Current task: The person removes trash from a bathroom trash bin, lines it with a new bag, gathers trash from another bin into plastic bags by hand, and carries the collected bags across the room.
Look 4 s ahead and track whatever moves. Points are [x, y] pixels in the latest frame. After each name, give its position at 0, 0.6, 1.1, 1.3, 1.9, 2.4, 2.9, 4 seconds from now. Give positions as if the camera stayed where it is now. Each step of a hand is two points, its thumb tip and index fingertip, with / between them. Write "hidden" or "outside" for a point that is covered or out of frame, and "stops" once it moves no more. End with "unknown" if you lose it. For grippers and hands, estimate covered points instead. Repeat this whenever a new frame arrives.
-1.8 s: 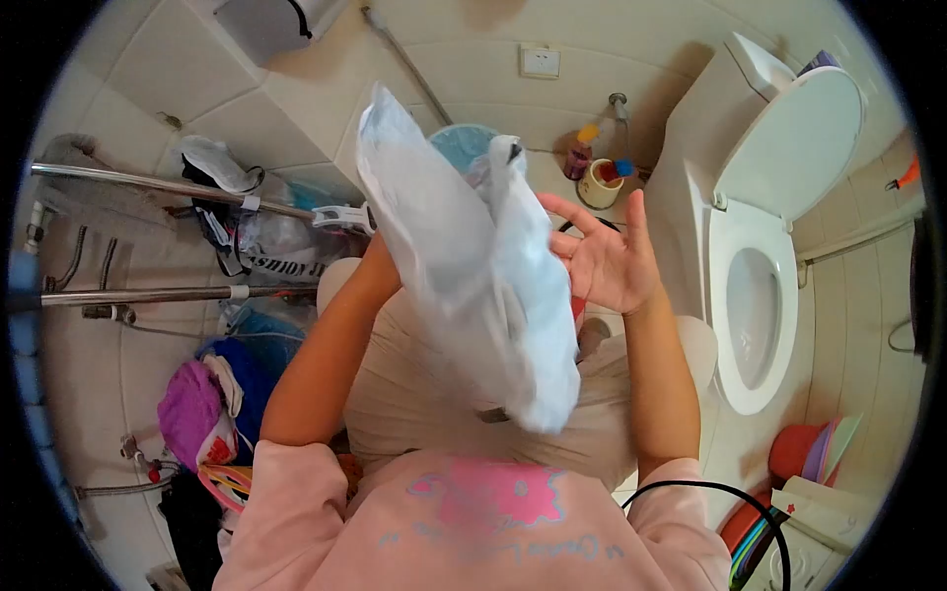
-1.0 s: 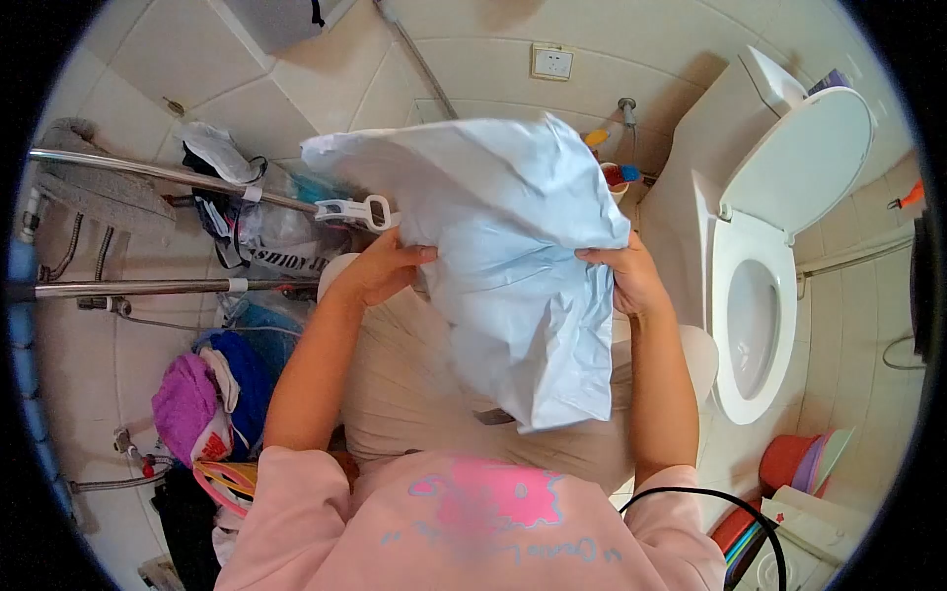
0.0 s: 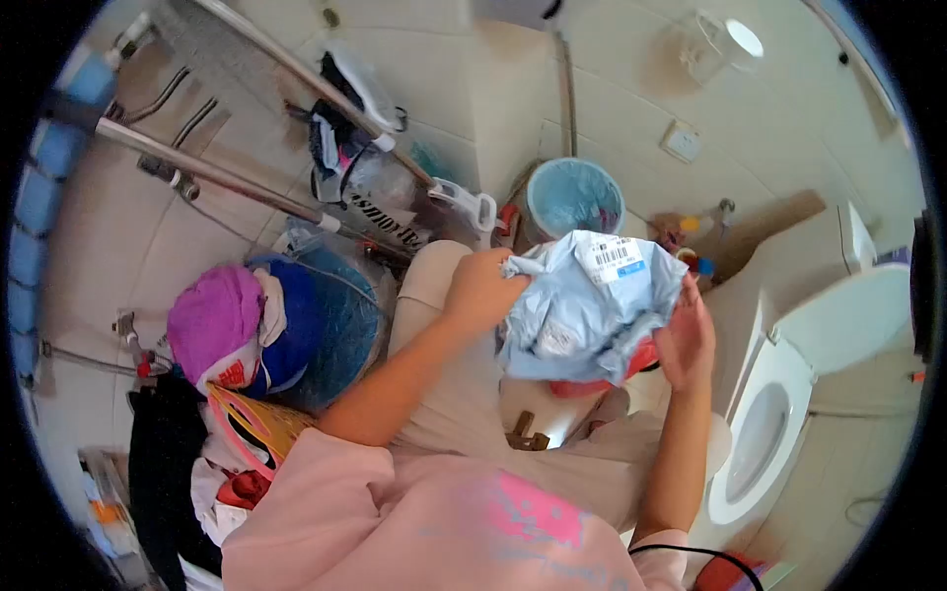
light blue plastic mailer bag: [589, 307] [548, 202] [493, 235] [476, 220] [335, 125] [348, 143] hidden [383, 155]
dark gray plastic mailer bag: [331, 160] [331, 160] [331, 119] [332, 119] [216, 88] [214, 81] [378, 104] [694, 239]
bunch of black and white plastic bags: [331, 126] [331, 126] [321, 117] [314, 120] [183, 94] [168, 95] [288, 66] [623, 222]
left hand: [528, 283]/[519, 266] [581, 270]/[560, 221] [347, 128]/[314, 130] [329, 143]/[302, 138] [204, 124]/[162, 108] [195, 104]/[154, 118] [292, 126]/[230, 107] [621, 290]/[594, 196]
right hand: [704, 300]/[680, 264] [563, 263]/[580, 236] [533, 237]/[546, 204] [522, 238]/[529, 199] [373, 172]/[387, 130] [344, 180]/[335, 160] [412, 220]/[411, 197] [706, 266]/[691, 239]

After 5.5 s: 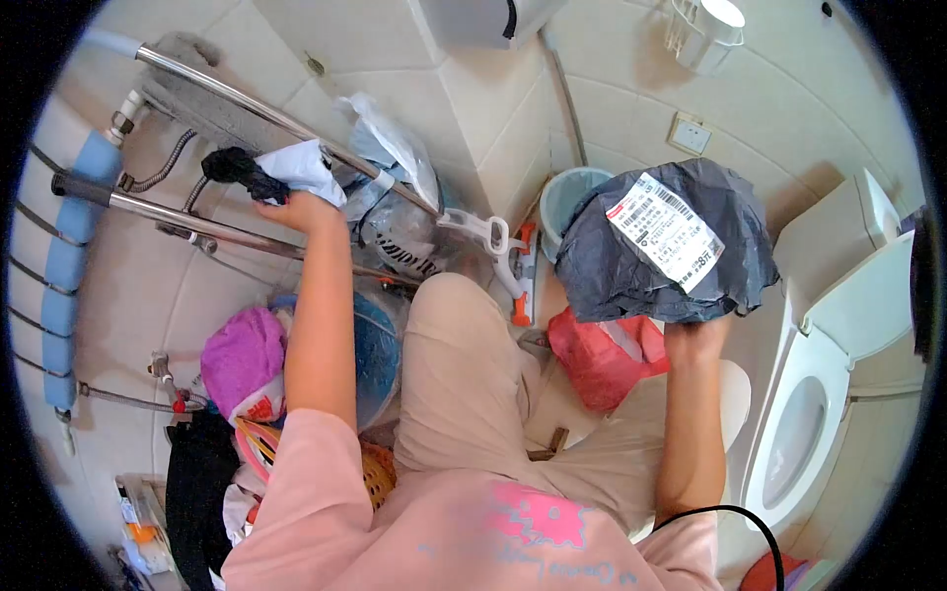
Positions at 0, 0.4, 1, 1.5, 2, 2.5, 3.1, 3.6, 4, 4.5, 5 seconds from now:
dark gray plastic mailer bag: [666, 244] [668, 245] [672, 246] [672, 248] [672, 249] [701, 239] [684, 247] [682, 303] [648, 293] [689, 329] [666, 262]
bunch of black and white plastic bags: [277, 171] [344, 150] [354, 135] [387, 131] [393, 142] [387, 133] stops
left hand: [289, 178]/[256, 187] [356, 177]/[348, 164] [399, 182]/[365, 150] [378, 196]/[384, 149] [379, 182]/[376, 172] [381, 180]/[375, 175] [649, 319]/[638, 272] [539, 215]/[547, 212] [623, 238]/[611, 230] [654, 342]/[680, 332] [651, 268]/[666, 254]
right hand: [719, 273]/[703, 251] [726, 263]/[706, 242] [724, 257]/[703, 236] [725, 258]/[700, 239] [724, 254]/[699, 234] [732, 244]/[719, 226] [717, 256]/[707, 258] [801, 275]/[782, 270] [696, 304]/[726, 266] [726, 337]/[722, 296] [713, 351]/[720, 334]

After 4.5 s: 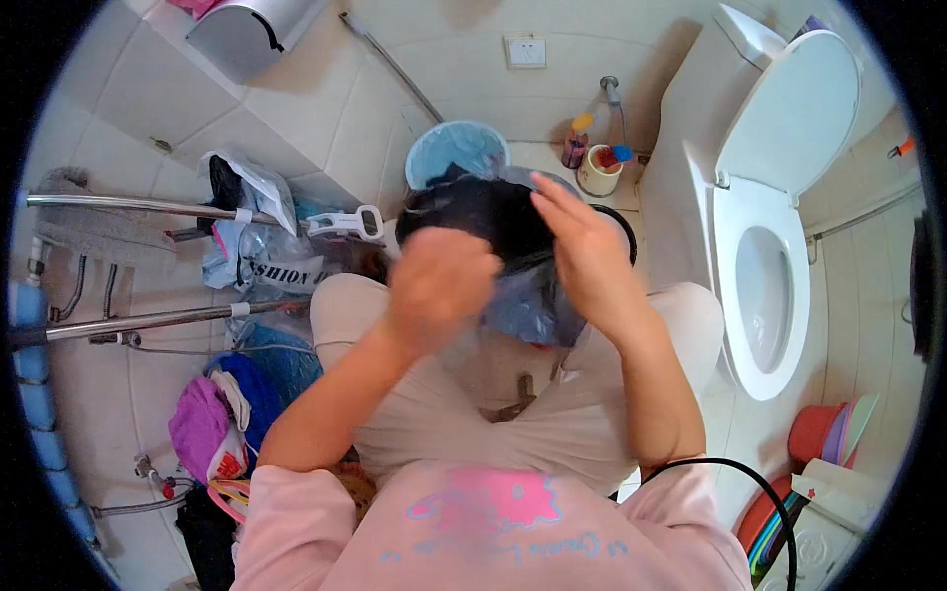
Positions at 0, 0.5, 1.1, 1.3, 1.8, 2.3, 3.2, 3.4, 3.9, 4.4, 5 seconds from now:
dark gray plastic mailer bag: [496, 251] [475, 196] [460, 175] [421, 155] [447, 144] [459, 158] [450, 142] [449, 141] [458, 164] stops
black trash bin ring: [602, 242] [602, 242] [602, 242] [602, 242] [602, 242] [602, 242] [602, 242] [602, 242] [596, 250] [578, 224] [455, 162]
left hand: [482, 275]/[490, 257] [491, 205]/[504, 185] [454, 191]/[468, 171] [423, 149]/[429, 127] [471, 154]/[476, 144] [476, 164]/[475, 159] [442, 163]/[442, 151] [422, 151]/[401, 130] [411, 161]/[405, 161] [404, 152]/[398, 149] [388, 161]/[380, 160]
right hand: [564, 241]/[540, 204] [548, 261]/[549, 242] [560, 239]/[551, 195] [505, 220]/[490, 176] [491, 190]/[480, 160] [495, 151]/[483, 134] [576, 166]/[583, 168] [623, 265]/[637, 274] [611, 287]/[613, 300] [613, 253]/[612, 256] [500, 147]/[501, 157]

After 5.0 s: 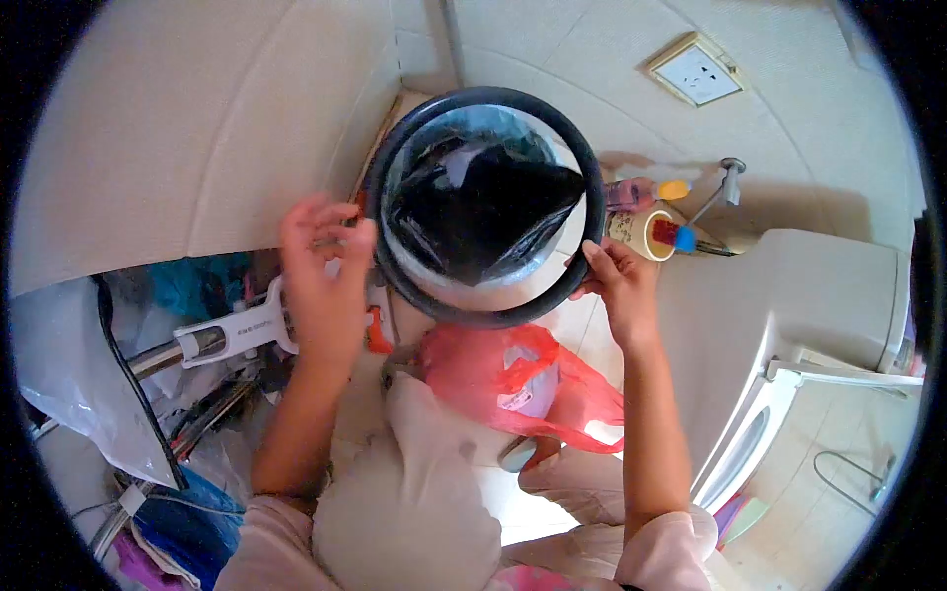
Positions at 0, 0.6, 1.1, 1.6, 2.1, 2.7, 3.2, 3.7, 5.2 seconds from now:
black trash bin ring: [485, 207] [499, 188] [470, 192] [487, 184] [487, 184] hidden hidden hidden hidden
red plastic bag with trash: [511, 380] [511, 380] [511, 380] [527, 382] [569, 425] outside outside outside outside
left hand: [356, 228]/[335, 199] [397, 208]/[393, 185] [386, 209]/[378, 196] [567, 395]/[554, 374] [723, 527]/[709, 512] unknown
right hand: [593, 244]/[579, 251] [592, 223]/[578, 231] [562, 217]/[568, 214] [625, 436]/[640, 411] [704, 517]/[696, 514] unknown

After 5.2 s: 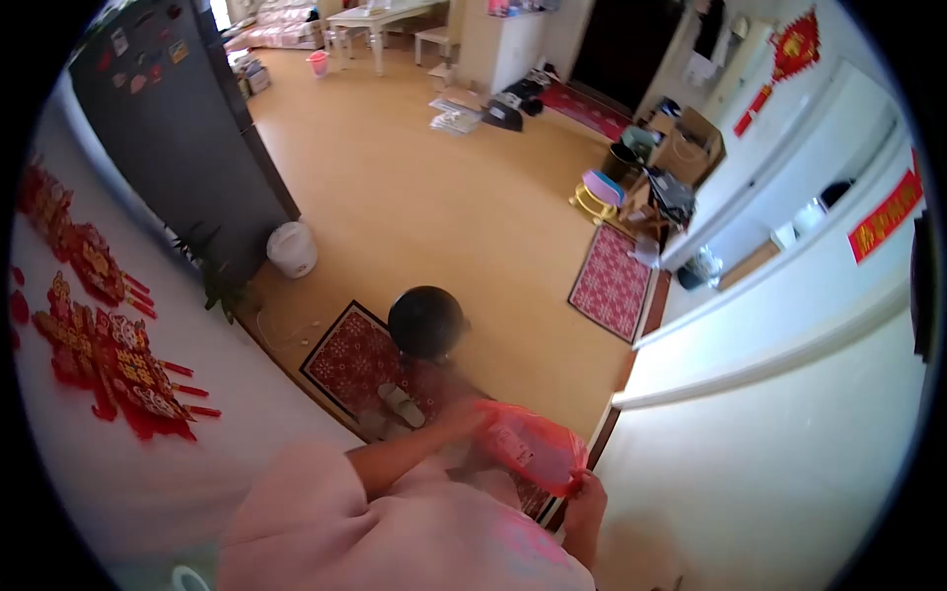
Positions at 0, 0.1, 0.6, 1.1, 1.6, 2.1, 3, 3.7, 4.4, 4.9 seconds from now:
red plastic bag with trash: [530, 446] [525, 416] [492, 329] [410, 287] [442, 249] [505, 150] [470, 48] [405, 27] [342, 22] [312, 17]
left hand: [495, 416]/[486, 403] [465, 398]/[452, 385] [243, 523]/[235, 522] [198, 446]/[185, 445] [319, 402]/[301, 400] [437, 236]/[413, 240] [439, 61]/[441, 63] [390, 21]/[386, 24] [334, 18]/[328, 23] [305, 16]/[302, 19]
right hand: [590, 477]/[580, 470] [584, 441]/[575, 436] [547, 292]/[540, 292] [481, 249]/[473, 250] [481, 233]/[473, 232] [550, 157]/[542, 154] [501, 36]/[498, 36] [427, 29]/[426, 28] [366, 21]/[365, 21] [348, 27]/[346, 28]

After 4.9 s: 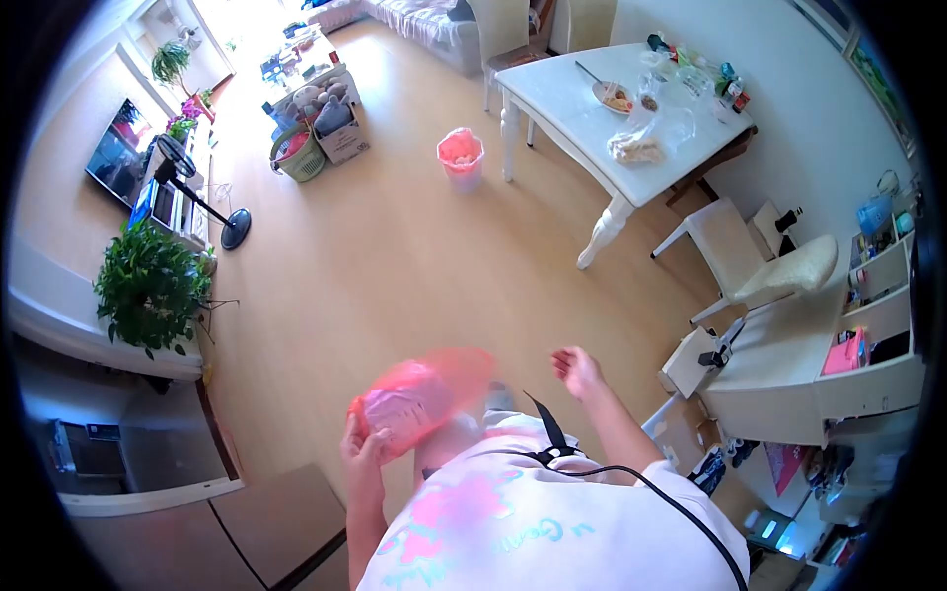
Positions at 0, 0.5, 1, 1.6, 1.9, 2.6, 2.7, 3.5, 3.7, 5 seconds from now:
red plastic bag with trash: [419, 400] [374, 169] [405, 124] [413, 143] [410, 149] [408, 149] [407, 147] [406, 137] [406, 139] [400, 132]
small trash bin with pink liner: [460, 157] [460, 157] [460, 157] [460, 157] [460, 157] [460, 157] [463, 159] [469, 173] [466, 161] [414, 135]
left hand: [381, 434]/[368, 407] [336, 188]/[333, 179] [378, 118]/[379, 116] [384, 138]/[383, 140] [387, 145]/[387, 147] [391, 149]/[390, 154] [390, 147]/[390, 151] [391, 137]/[392, 138] stops
right hand: [567, 348]/[560, 350] [444, 198]/[451, 204] [518, 215]/[514, 212] [477, 136]/[472, 137] [459, 147]/[456, 150] [456, 159]/[472, 173] [456, 160]/[471, 172] [472, 176]/[483, 181] [468, 163]/[477, 165] [424, 119]/[435, 119]

